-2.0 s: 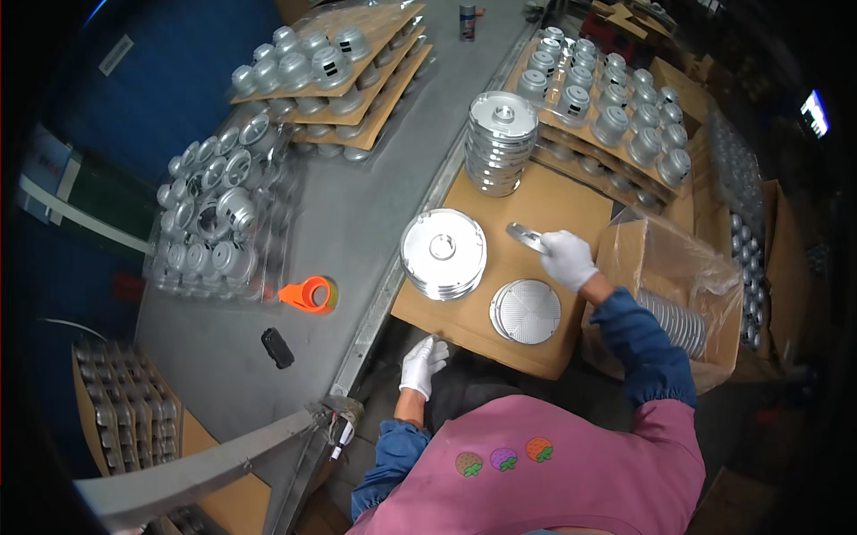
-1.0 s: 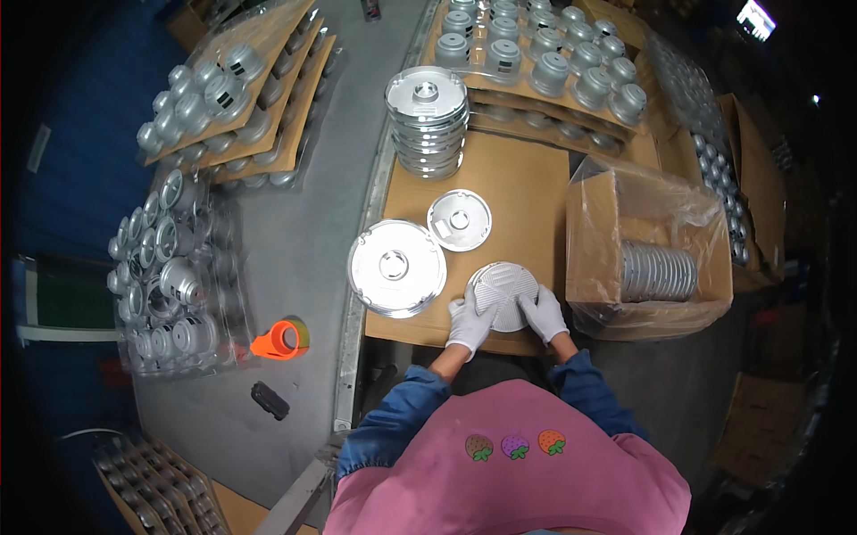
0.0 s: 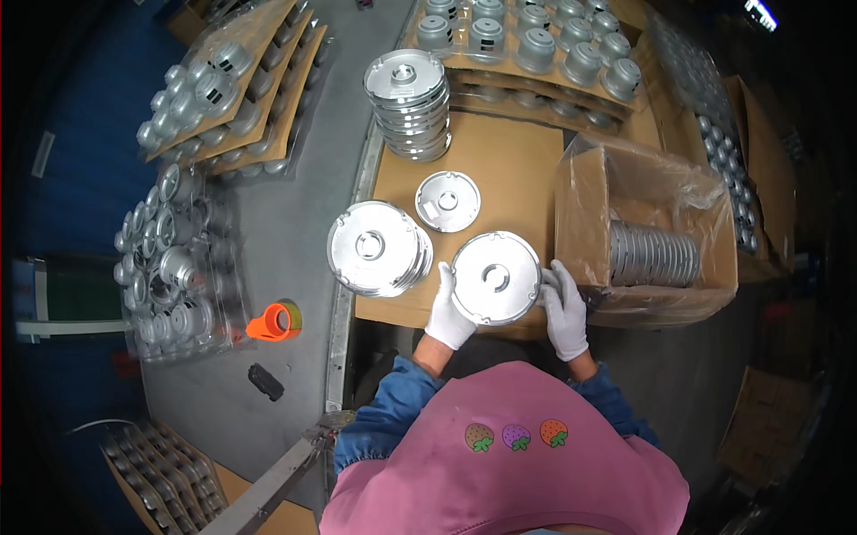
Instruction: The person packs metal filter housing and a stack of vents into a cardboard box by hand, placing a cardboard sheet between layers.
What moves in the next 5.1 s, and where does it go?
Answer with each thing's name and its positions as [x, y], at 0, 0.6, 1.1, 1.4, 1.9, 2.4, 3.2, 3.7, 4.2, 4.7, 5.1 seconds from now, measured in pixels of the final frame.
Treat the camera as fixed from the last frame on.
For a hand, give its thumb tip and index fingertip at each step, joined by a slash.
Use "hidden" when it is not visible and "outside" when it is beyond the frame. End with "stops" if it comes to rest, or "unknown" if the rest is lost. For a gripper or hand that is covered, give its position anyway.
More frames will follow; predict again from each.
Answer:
round silver metal vent disc: [447, 202] [447, 202] [447, 202] [447, 202] [447, 202] [447, 202] [500, 226] [403, 360] [389, 450] [368, 440] [345, 421]
round silver metal vent disc: [495, 278] [502, 311] [534, 330] [529, 314] [499, 287] [487, 275] stops
left hand: [440, 264]/[481, 255] [461, 306]/[459, 293] [452, 311]/[454, 306] [465, 308]/[470, 302] [467, 292]/[467, 275] [464, 282]/[451, 265] [467, 272]/[481, 262] [402, 374]/[396, 339] [414, 455]/[398, 441] [392, 446]/[376, 433] [370, 430]/[349, 420]
right hand: [545, 294]/[556, 264] [542, 321]/[537, 312] [541, 355]/[538, 350] [553, 305]/[557, 296] [535, 280]/[532, 274] [487, 226]/[497, 208] [542, 224]/[545, 222] [459, 288]/[454, 289] [299, 362]/[295, 355] [302, 359]/[301, 352] [356, 332]/[351, 329]

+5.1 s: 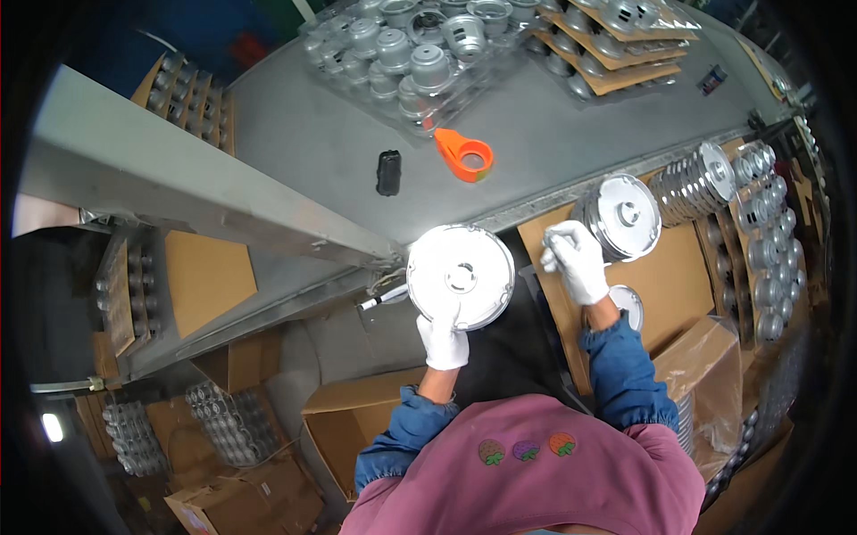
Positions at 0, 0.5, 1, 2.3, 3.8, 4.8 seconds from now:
round silver metal vent disc: [461, 277] [517, 306] [538, 322] [524, 319] [505, 308] [471, 279]
left hand: [455, 305]/[438, 278] [510, 330]/[496, 308] [524, 342]/[514, 316] [509, 332]/[505, 314] [494, 326]/[484, 305] [463, 305]/[450, 280]
right hand: [553, 239]/[547, 233] [564, 321]/[552, 309] [575, 327]/[570, 318] [550, 327]/[547, 325] [538, 316]/[533, 316] [520, 205]/[519, 198]

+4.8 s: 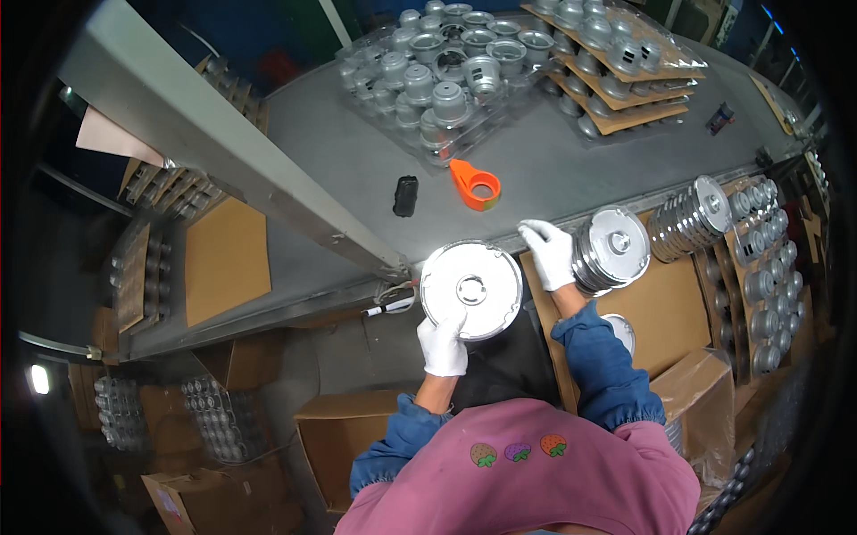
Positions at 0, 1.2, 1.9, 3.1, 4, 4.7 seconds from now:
round silver metal vent disc: [470, 290] [510, 310] [661, 303] [651, 284] hidden hidden
round silver metal vent disc: [617, 337] [617, 337] [617, 337] [626, 351] [639, 284] [639, 286]
left hand: [461, 315]/[452, 292] [479, 313]/[489, 298] [569, 333]/[569, 326] [600, 317]/[603, 325] [575, 326]/[575, 326] [573, 343]/[574, 336]
right hand: [521, 230]/[522, 225] [546, 301]/[522, 306] [663, 325]/[656, 325] [636, 373]/[636, 375] [645, 303]/[643, 310] [615, 355]/[604, 367]

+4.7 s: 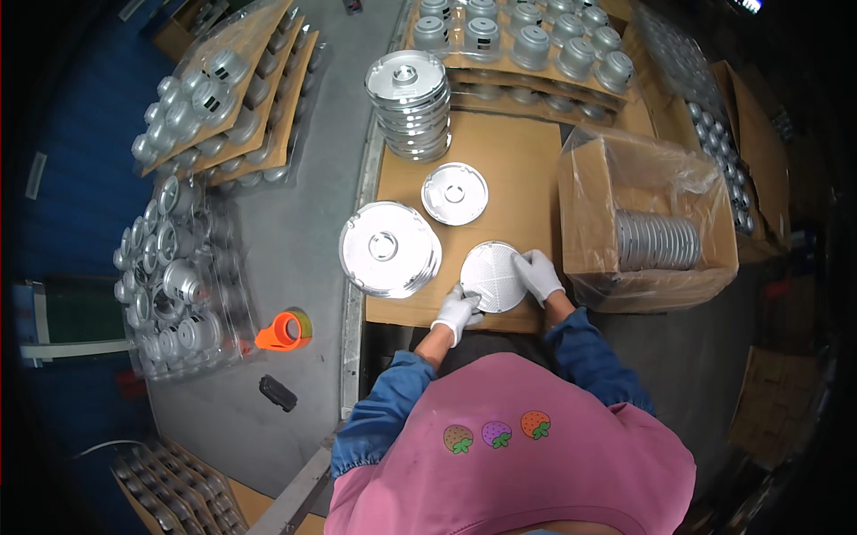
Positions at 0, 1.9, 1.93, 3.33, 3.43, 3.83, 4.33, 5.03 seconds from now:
round silver metal vent disc: [494, 277] [456, 189] [456, 189] [456, 189] [456, 189] hidden hidden hidden
round silver metal vent disc: hidden [494, 274] [495, 276] [493, 215] [474, 190] [456, 182] [463, 186] [463, 186]
left hand: [478, 296]/[473, 287] [470, 276]/[469, 280] [467, 275]/[470, 280] [466, 278]/[472, 271] [466, 286]/[472, 280] [455, 284]/[459, 279] [548, 292]/[544, 298] [637, 299]/[623, 306]
right hand: [513, 255]/[521, 265] [519, 244]/[526, 253] [519, 249]/[524, 258] [513, 229]/[507, 222] [497, 201]/[491, 196] [477, 188]/[491, 177] [523, 242]/[571, 185] [699, 215]/[665, 175]

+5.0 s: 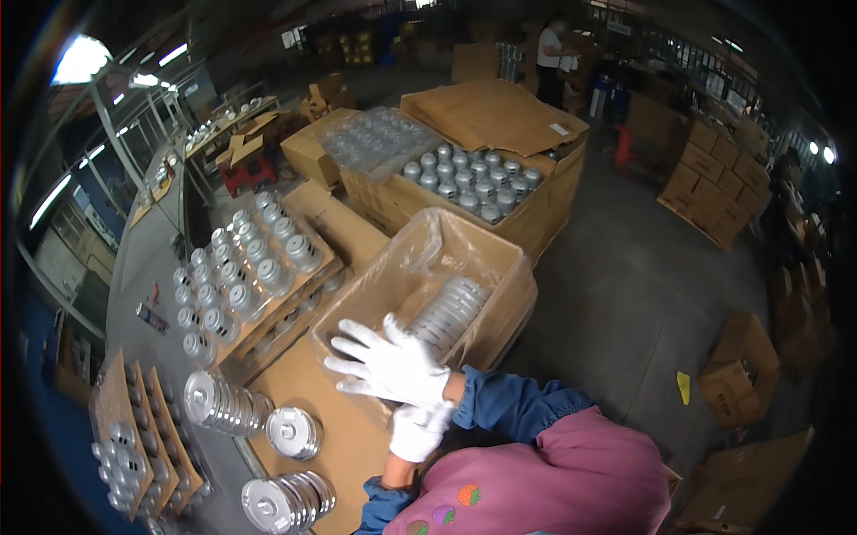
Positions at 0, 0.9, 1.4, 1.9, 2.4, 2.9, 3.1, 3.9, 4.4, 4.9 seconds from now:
stack of silver metal vent discs: [463, 298] [465, 301] [472, 302] [468, 303] [462, 247] [417, 354] [360, 405] [338, 468] [333, 469] [342, 461]
left hand: [438, 402]/[439, 413] [456, 330]/[439, 304] [456, 332]/[439, 306] [454, 333]/[437, 306] [451, 332]/[433, 303] [368, 402]/[373, 356] [330, 436]/[337, 399] [330, 468]/[346, 441] [336, 465]/[349, 444] [350, 456]/[356, 437]
right hand: [390, 319]/[342, 328] [441, 303]/[446, 281] [454, 307]/[449, 274] [456, 307]/[451, 282] [466, 273]/[460, 228] [437, 379]/[428, 300] [381, 439]/[352, 378] [375, 442]/[338, 434] [360, 448]/[328, 438] [338, 438]/[325, 414]

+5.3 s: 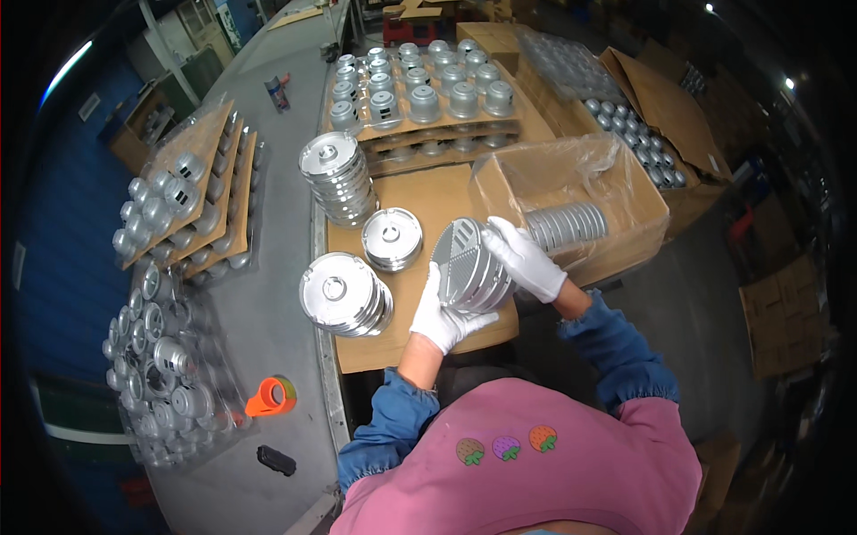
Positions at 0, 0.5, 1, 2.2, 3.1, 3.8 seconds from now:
stack of silver metal vent discs: [474, 266] [466, 262] [482, 271] [472, 291] [454, 302] [457, 280]
left hand: [430, 264]/[468, 265] [380, 274]/[425, 274] [402, 293]/[421, 269] [467, 334]/[433, 266] [474, 315]/[473, 294] [419, 305]/[435, 274]
right hand: [488, 239]/[495, 220] [504, 239]/[471, 248] [489, 289]/[468, 276] [523, 322]/[501, 245] [572, 267]/[483, 233] [510, 281]/[494, 235]

